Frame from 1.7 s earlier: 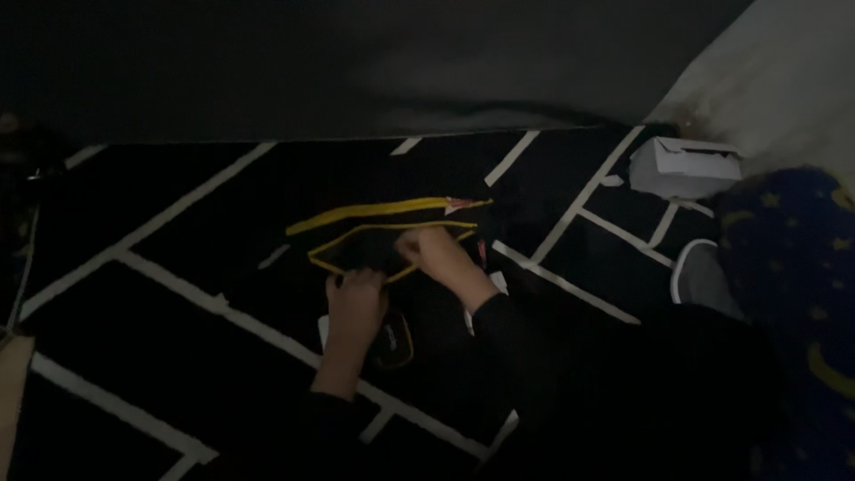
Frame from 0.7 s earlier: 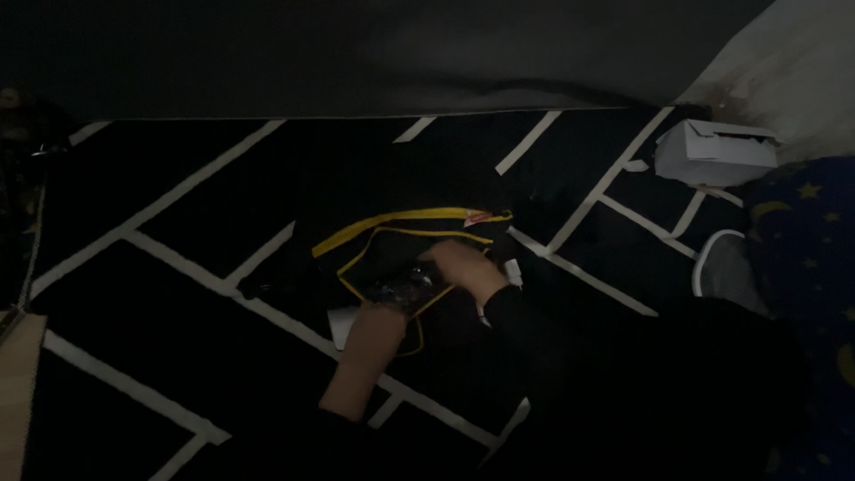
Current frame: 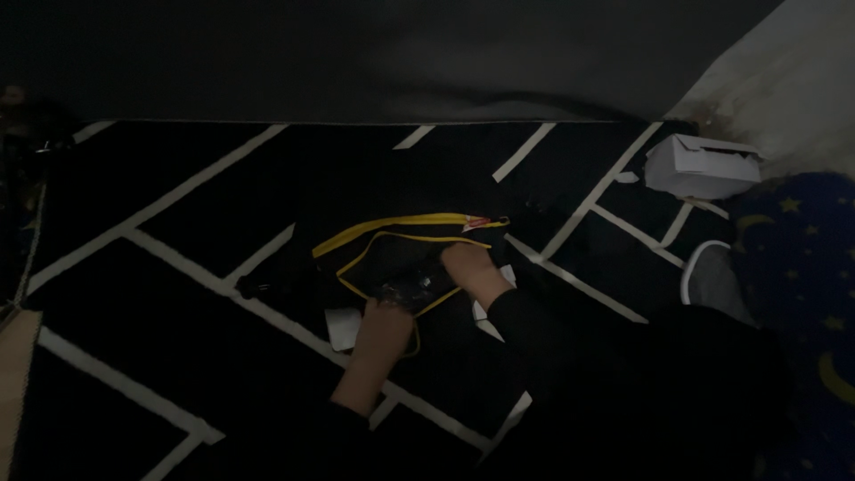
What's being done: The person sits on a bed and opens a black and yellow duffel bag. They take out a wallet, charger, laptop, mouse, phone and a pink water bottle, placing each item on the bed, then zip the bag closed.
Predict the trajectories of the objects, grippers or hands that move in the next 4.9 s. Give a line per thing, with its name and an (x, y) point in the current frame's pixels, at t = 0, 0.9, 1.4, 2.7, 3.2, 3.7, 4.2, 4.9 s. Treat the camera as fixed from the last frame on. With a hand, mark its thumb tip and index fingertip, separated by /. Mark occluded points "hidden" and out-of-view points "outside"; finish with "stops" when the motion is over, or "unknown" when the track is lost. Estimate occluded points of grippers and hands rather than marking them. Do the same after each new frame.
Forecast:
black and yellow duffel bag: (406, 257) (403, 252) (402, 240) (400, 239) (399, 244) (397, 237) (406, 241) (406, 242)
left hand: (394, 325)/(396, 336) (393, 312)/(398, 308) (475, 274)/(478, 252) (477, 238)/(481, 237) (471, 237)/(468, 248) (451, 238)/(449, 246) (340, 249)/(343, 263) (296, 267)/(296, 284)
right hand: (458, 270)/(459, 272) (443, 256)/(437, 257) (510, 234)/(507, 226) (498, 226)/(489, 213) (512, 237)/(497, 220) (493, 227)/(499, 208) (502, 233)/(506, 214) (505, 241)/(507, 217)

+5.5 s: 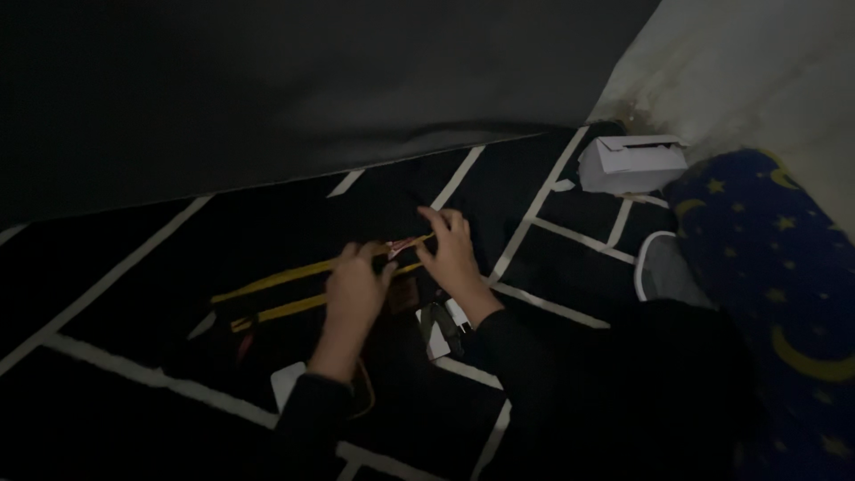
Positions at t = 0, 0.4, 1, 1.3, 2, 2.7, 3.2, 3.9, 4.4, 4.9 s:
black and yellow duffel bag: (325, 294) (326, 293) (331, 290) (330, 292) (335, 296) (330, 300) (327, 292) (331, 297) (332, 299) (344, 303)
pink water bottle: hidden hidden hidden hidden (325, 263) (325, 263) (308, 254) (322, 267) (323, 260) (397, 190)
left hand: (387, 271)/(370, 251) (386, 263)/(387, 248) (195, 305)/(199, 300) (164, 326)/(162, 332) (302, 265)/(305, 232) (277, 264)/(285, 219) (273, 284)/(277, 238) (302, 300)/(260, 237) (298, 307)/(237, 236) (296, 303)/(276, 288)
right hand: (420, 249)/(422, 214) (429, 235)/(431, 227) (430, 234)/(424, 232) (421, 239)/(415, 236) (363, 303)/(366, 299) (366, 326)/(367, 323) (338, 283)/(315, 237) (356, 294)/(348, 244) (354, 289)/(356, 235) (387, 237)/(422, 183)

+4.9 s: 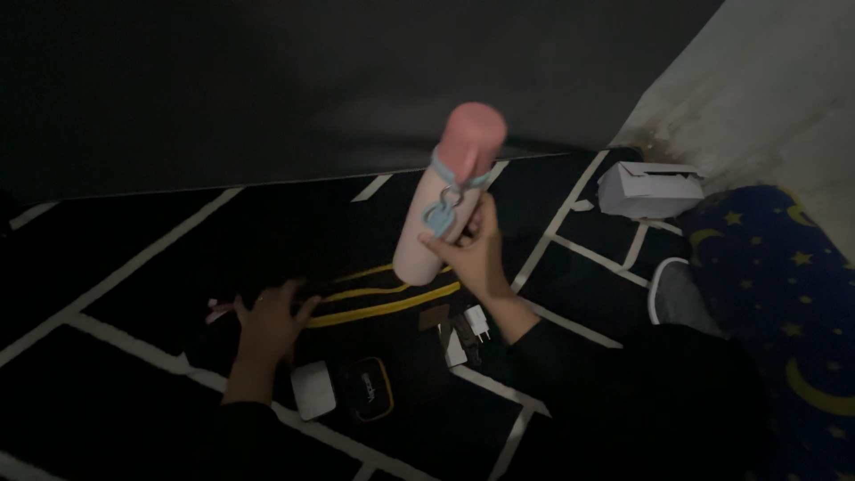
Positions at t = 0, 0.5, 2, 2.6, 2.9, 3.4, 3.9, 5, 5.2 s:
black and yellow duffel bag: (363, 302) (357, 291) (360, 281) (364, 280) (359, 276) (349, 292) (357, 275) (359, 291) (365, 288)
pink water bottle: (446, 195) (462, 115) (439, 134) stops
dark gray laptop: hidden hidden hidden hidden hidden hidden (366, 254) (371, 281) (377, 276)
left hand: (318, 299)/(297, 282) (329, 293)/(311, 260) (326, 287)/(308, 256) (328, 286)/(313, 253) (329, 292)/(314, 254) (341, 328)/(336, 328) (341, 294)/(316, 246) (334, 282)/(298, 296) (345, 303)/(296, 280)
right hand: (424, 240)/(459, 189) (432, 156)/(482, 122) (421, 156)/(454, 141) (426, 158)/(467, 134) (423, 163)/(437, 137) (391, 278)/(382, 274) (396, 242)/(371, 197) (407, 259)/(418, 269) (413, 289)/(410, 275)

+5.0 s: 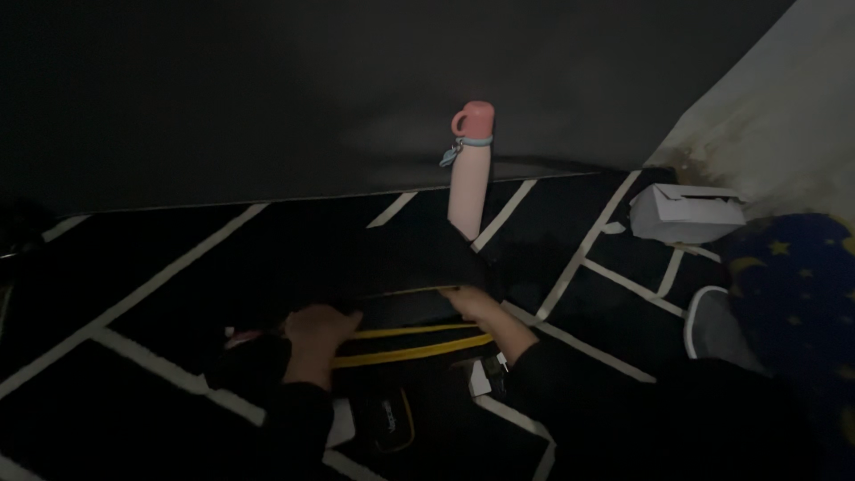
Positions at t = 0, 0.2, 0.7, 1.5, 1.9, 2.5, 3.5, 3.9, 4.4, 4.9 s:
black and yellow duffel bag: (390, 329) (397, 329) (393, 328) (379, 372) (379, 372) (379, 372) (379, 372) (379, 372) (379, 372) (397, 362)
dark gray laptop: (401, 313) (408, 310) (400, 306) (403, 293) (397, 266) (389, 326) (386, 329) (390, 342) (430, 396) (481, 451)
left hand: (364, 315)/(328, 326) (375, 338)/(327, 311) (361, 332)/(342, 296) (312, 333)/(329, 281) (313, 327)/(326, 287) (329, 394)/(341, 371) (325, 370)/(295, 361) (325, 379)/(300, 367) (311, 392)/(319, 405) (365, 332)/(346, 337)
right hand: (438, 291)/(449, 300) (444, 325)/(442, 309) (453, 304)/(451, 296) (479, 292)/(475, 272) (529, 275)/(523, 251) (467, 363)/(454, 343) (442, 310)/(469, 315) (457, 314)/(466, 324) (509, 368)/(503, 386) (579, 430)/(580, 453)

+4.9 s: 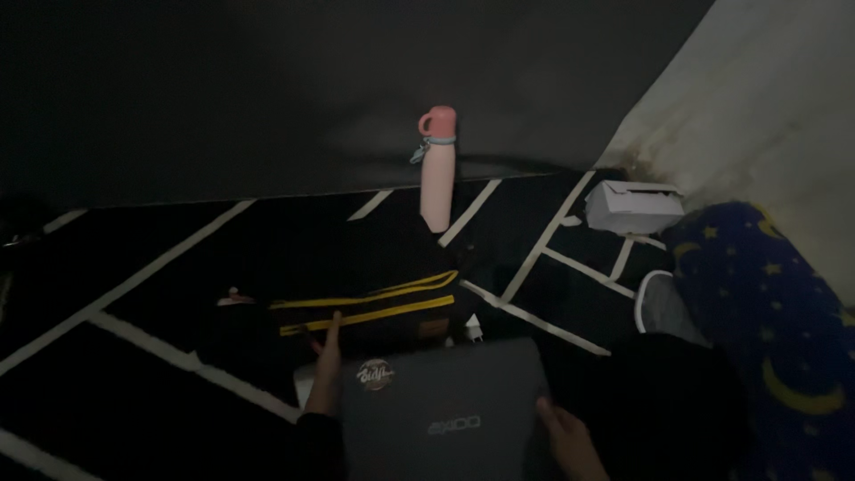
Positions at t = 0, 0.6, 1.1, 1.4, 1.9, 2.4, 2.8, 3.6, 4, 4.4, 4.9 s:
black and yellow duffel bag: (361, 310) (363, 276) (279, 227) (236, 200) (151, 165) (147, 212) (187, 276) (432, 450) outside outside outside
dark gray laptop: (452, 421) (461, 426) (446, 412) (405, 356) (365, 306) (359, 284) (385, 275) (361, 286) stops
left hand: (340, 313)/(323, 323) (322, 290)/(288, 294) (223, 226)/(227, 222) (171, 208)/(185, 198) (57, 194)/(69, 172) (35, 267)/(51, 234) (101, 333)/(134, 311) (387, 469)/(373, 459) outside outside outside
right hand: (541, 396)/(545, 420) (553, 407)/(553, 428) (530, 386)/(529, 407) (477, 325)/(467, 341) (427, 281)/(424, 295) (416, 256)/(420, 272) (410, 273)/(423, 253) (529, 388)/(540, 338) (506, 401)/(523, 340) (462, 458)/(456, 430) outside

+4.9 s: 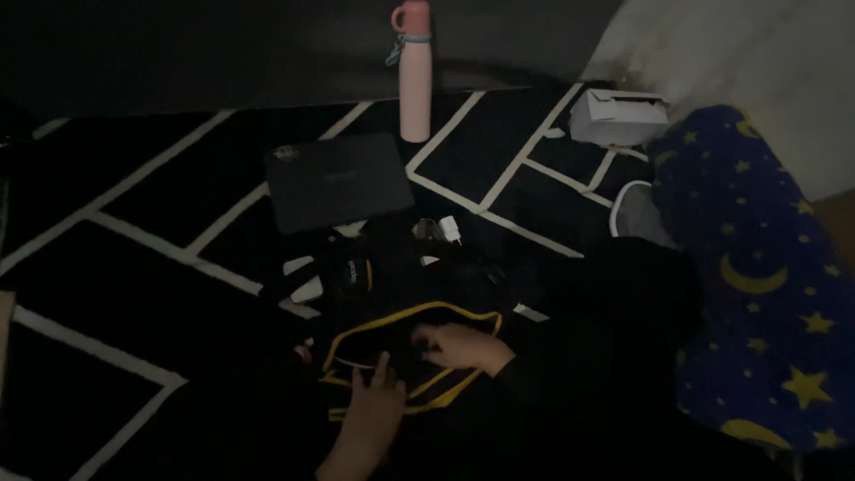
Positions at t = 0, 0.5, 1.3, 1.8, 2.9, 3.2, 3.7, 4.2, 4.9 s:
black and yellow duffel bag: (407, 357) (401, 330) (390, 351) (390, 347) (421, 292) stops
black phone: hidden hidden (357, 356) (357, 342) (381, 290) (383, 238) (419, 199) (439, 174) (425, 178)
left hand: (395, 416)/(390, 390) (384, 339)/(354, 308) (350, 392)/(341, 325) (348, 357)/(341, 347) (331, 292)/(338, 296) (390, 256)/(374, 244) (415, 216)/(401, 199) (388, 209)/(382, 195) (366, 241)/(357, 232)
right hand: (426, 352)/(416, 340) (409, 296)/(400, 268) (371, 382)/(351, 342) (369, 353)/(355, 337) (435, 300)/(408, 275) (418, 281)/(397, 263) (435, 200)/(429, 185) (453, 172)/(454, 162) (438, 182)/(443, 167)

